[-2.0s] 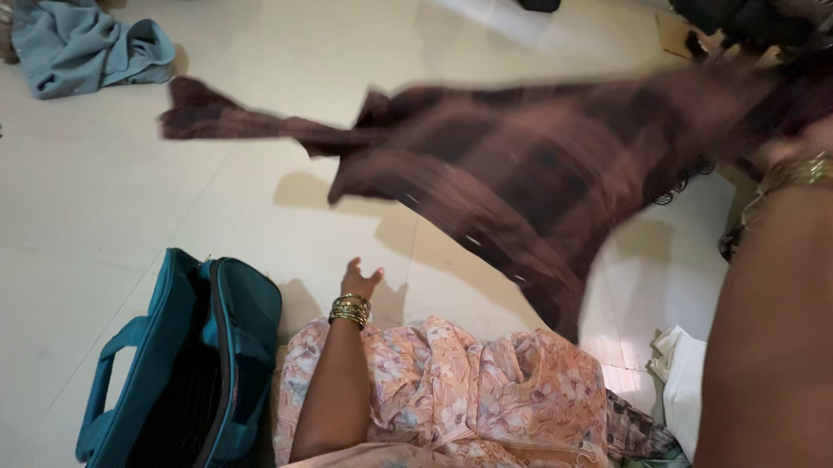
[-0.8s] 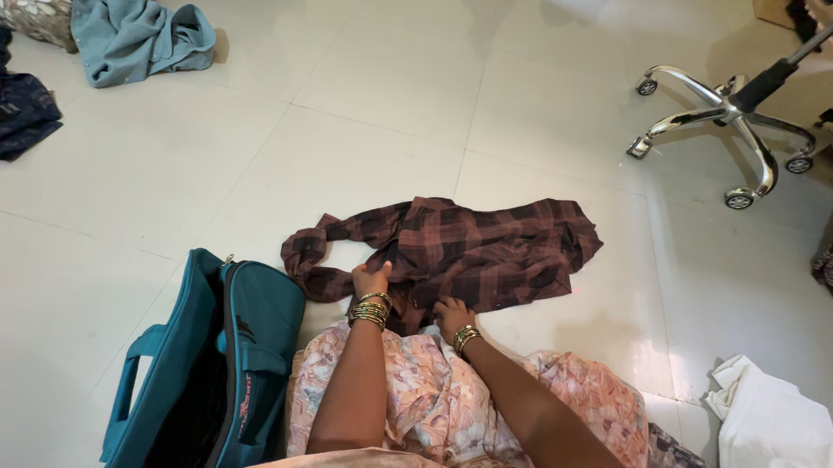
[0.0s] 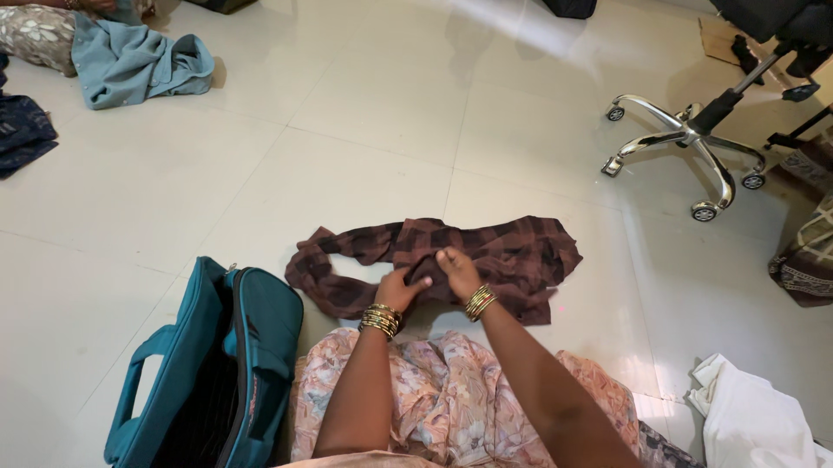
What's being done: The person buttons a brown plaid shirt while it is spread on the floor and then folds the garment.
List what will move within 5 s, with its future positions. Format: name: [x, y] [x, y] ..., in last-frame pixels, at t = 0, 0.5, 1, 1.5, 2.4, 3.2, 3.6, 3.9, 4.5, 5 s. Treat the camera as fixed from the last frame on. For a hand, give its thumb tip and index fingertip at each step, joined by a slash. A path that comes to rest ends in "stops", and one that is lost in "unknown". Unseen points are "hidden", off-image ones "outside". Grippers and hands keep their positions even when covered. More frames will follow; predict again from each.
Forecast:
brown plaid shirt: [442, 255] [439, 272] [477, 278] [500, 304] [552, 163] [470, 275] [449, 284] [456, 282] [453, 281] [444, 281]
left hand: [430, 282]/[417, 274] [386, 254]/[390, 260] [406, 287]/[396, 278] [495, 235]/[489, 229] outside [481, 263]/[469, 233] [448, 357]/[433, 337] [444, 335]/[430, 333] [414, 299]/[400, 292] [398, 289]/[394, 287]
right hand: [435, 255]/[434, 261] [450, 297]/[456, 285] [610, 221]/[598, 203] [503, 256]/[499, 224] [730, 37]/[736, 42] [510, 254]/[523, 224] [487, 362]/[480, 348] [488, 349]/[490, 345] [520, 289]/[535, 288] [520, 277]/[520, 268]

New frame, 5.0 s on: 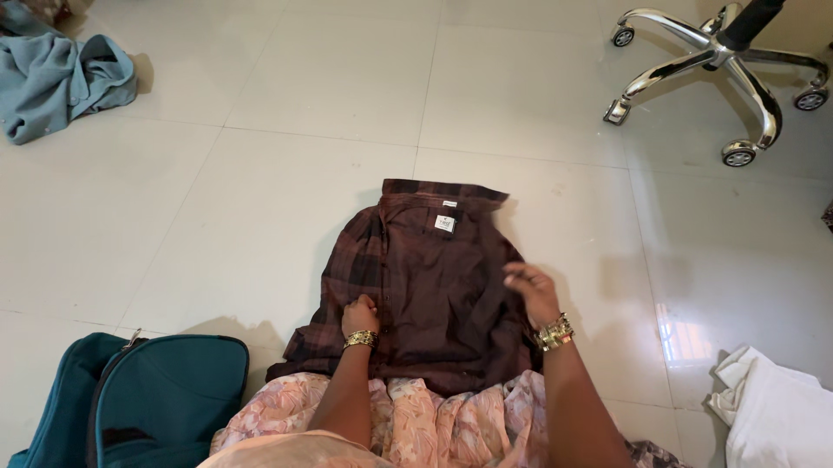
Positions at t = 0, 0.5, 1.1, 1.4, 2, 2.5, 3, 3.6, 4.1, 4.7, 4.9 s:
brown plaid shirt: [423, 294] [426, 294] [427, 293] [432, 296] [435, 307] [435, 306] [440, 308] [436, 312] [435, 321] [422, 320] [425, 321]
left hand: [376, 306]/[371, 304] [391, 309]/[384, 298] [368, 284]/[363, 279] [393, 346]/[393, 343] [420, 319]/[411, 302] [421, 313]/[416, 311] [423, 309]/[418, 311] [443, 310]/[440, 310] [433, 334]/[435, 337] [425, 326]/[427, 328] [425, 327]/[426, 327]
right hand: [509, 283]/[508, 271] [471, 335]/[471, 320] [508, 279]/[505, 273] [493, 326]/[488, 321] [464, 324]/[470, 307] [461, 325]/[469, 307] [498, 292]/[502, 291] [459, 307]/[461, 306] [443, 335]/[443, 331] [437, 326]/[436, 323] [436, 326]/[436, 324]

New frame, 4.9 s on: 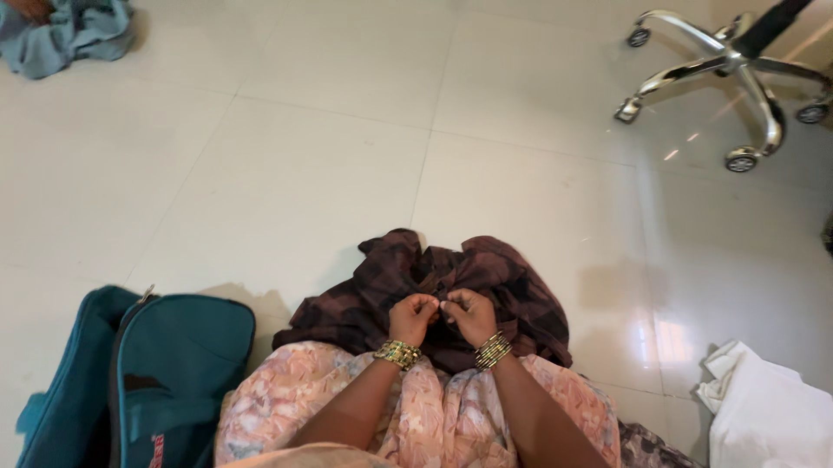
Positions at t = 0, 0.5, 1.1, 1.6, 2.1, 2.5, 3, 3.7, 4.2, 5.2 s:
left hand: [436, 301]/[437, 303] [433, 303]/[432, 303] [432, 302]/[428, 304] [428, 301]/[422, 301] [431, 297]/[430, 289] [447, 315]/[441, 298] [446, 314]/[436, 300] [436, 301]/[430, 296] [451, 313]/[451, 297] [447, 299]/[442, 297]
right hand: [446, 303]/[446, 300] [446, 304]/[443, 305] [434, 312]/[441, 308] [434, 312]/[438, 306] [440, 301]/[442, 298] [472, 282]/[475, 275] [479, 280]/[481, 272] [481, 292]/[483, 279] [465, 301]/[460, 295] [459, 299]/[458, 295]

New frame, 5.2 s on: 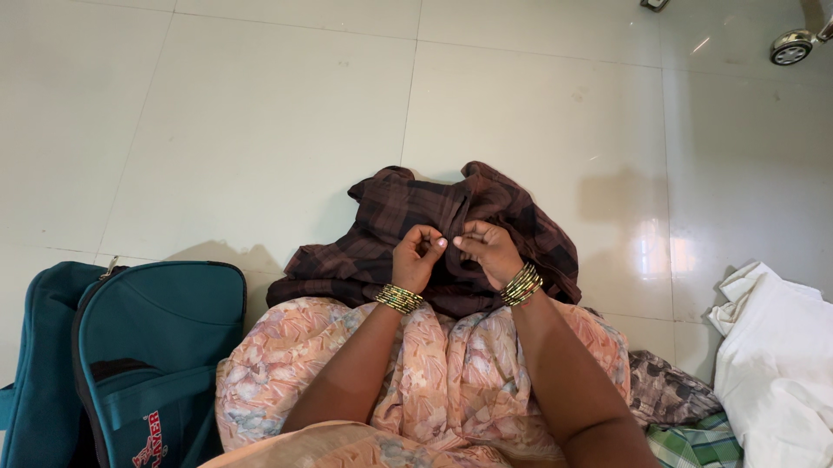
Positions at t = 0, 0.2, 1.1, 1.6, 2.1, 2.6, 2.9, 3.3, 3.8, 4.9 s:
left hand: [445, 240]/[440, 239] [446, 236]/[438, 236] [446, 241]/[442, 238] [440, 240]/[437, 237] [439, 239]/[438, 234] [437, 231]/[432, 234] [432, 230]/[429, 234] [435, 229]/[433, 229] [446, 247]/[438, 237] [439, 236]/[433, 221]
right hand: [458, 240]/[457, 235] [454, 241]/[459, 237] [455, 243]/[459, 238] [449, 245]/[449, 241] [448, 241]/[447, 242] [442, 245]/[447, 239] [441, 247]/[446, 241] [444, 237]/[448, 235] [480, 215]/[485, 210] [459, 233]/[467, 213]

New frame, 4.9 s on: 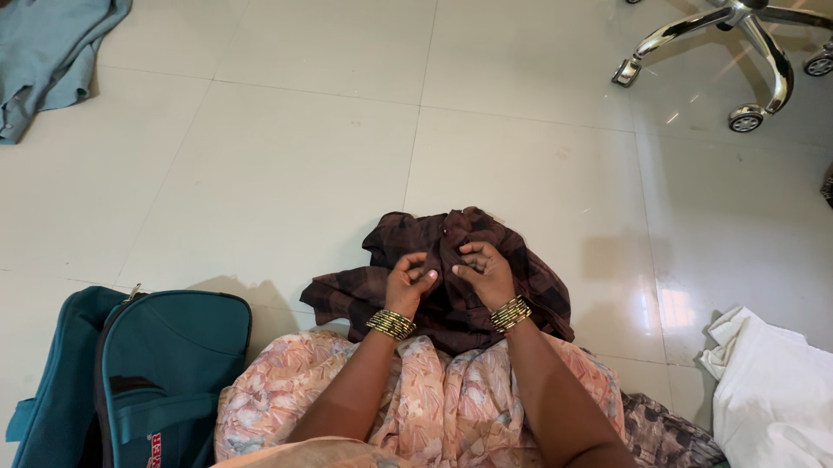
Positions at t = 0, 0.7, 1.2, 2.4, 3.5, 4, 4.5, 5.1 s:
left hand: [435, 273]/[429, 258] [436, 276]/[431, 270] [439, 274]/[437, 268] [440, 275]/[440, 270] [427, 267]/[428, 269] [452, 286]/[434, 269] [433, 269]/[426, 281] [432, 269]/[430, 271]
right hand: [454, 270]/[461, 252] [456, 275]/[467, 252] [446, 278]/[460, 254] [449, 277]/[462, 255] [462, 259]/[477, 236] [469, 259]/[473, 235] [448, 279]/[464, 242] [475, 256]/[497, 235]

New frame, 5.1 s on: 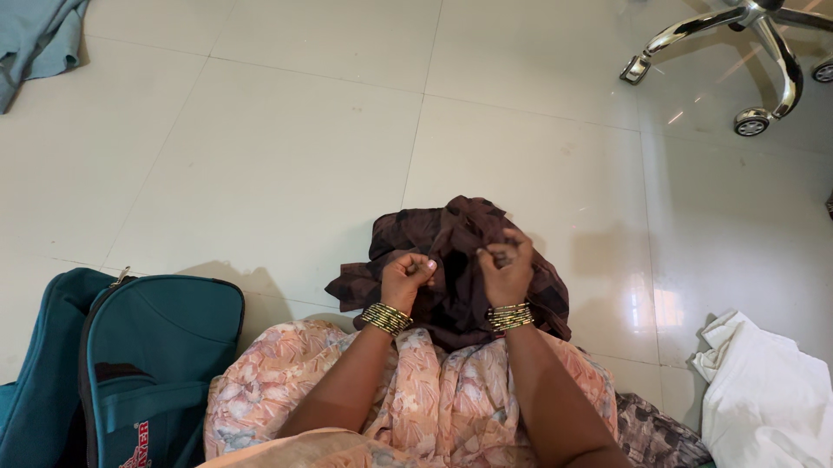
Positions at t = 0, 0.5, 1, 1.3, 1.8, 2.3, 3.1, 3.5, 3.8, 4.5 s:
left hand: [432, 263]/[430, 266] [440, 267]/[439, 270] [440, 267]/[438, 265] [439, 265]/[436, 265] [439, 266]/[438, 267] [434, 264]/[434, 274] [456, 284]/[445, 270] [435, 266]/[428, 275] [431, 264]/[433, 263] [441, 273]/[436, 268]
right hand: [477, 252]/[500, 233] [453, 267]/[473, 245] [452, 269]/[476, 243] [455, 267]/[473, 241] [447, 272]/[469, 242] [445, 273]/[464, 247] [473, 249]/[482, 231] [457, 262]/[472, 237] [452, 269]/[469, 243] [449, 272]/[467, 241]

